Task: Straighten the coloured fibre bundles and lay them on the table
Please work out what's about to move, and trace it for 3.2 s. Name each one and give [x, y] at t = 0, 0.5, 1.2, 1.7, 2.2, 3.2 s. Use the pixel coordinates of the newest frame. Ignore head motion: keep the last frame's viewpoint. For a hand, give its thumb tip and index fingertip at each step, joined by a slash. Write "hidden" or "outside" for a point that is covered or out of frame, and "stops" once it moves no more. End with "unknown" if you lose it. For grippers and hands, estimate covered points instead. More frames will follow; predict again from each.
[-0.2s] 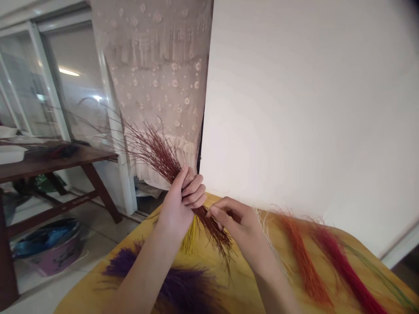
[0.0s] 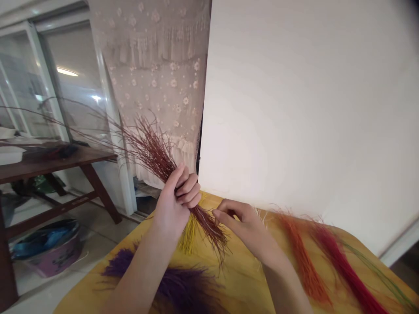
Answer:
reddish-brown fibre bundle: [172, 176] [169, 177] [110, 169] [117, 182] [127, 175] [133, 167]
left hand: [184, 164]/[179, 187] [179, 164]/[174, 187] [117, 151]/[118, 181] [128, 164]/[124, 186] [146, 162]/[140, 185] [156, 158]/[148, 181]
right hand: [213, 209]/[218, 225] [221, 201]/[224, 218] [223, 215]/[216, 214] [224, 203]/[219, 188] [200, 219]/[200, 234] [194, 224]/[194, 242]

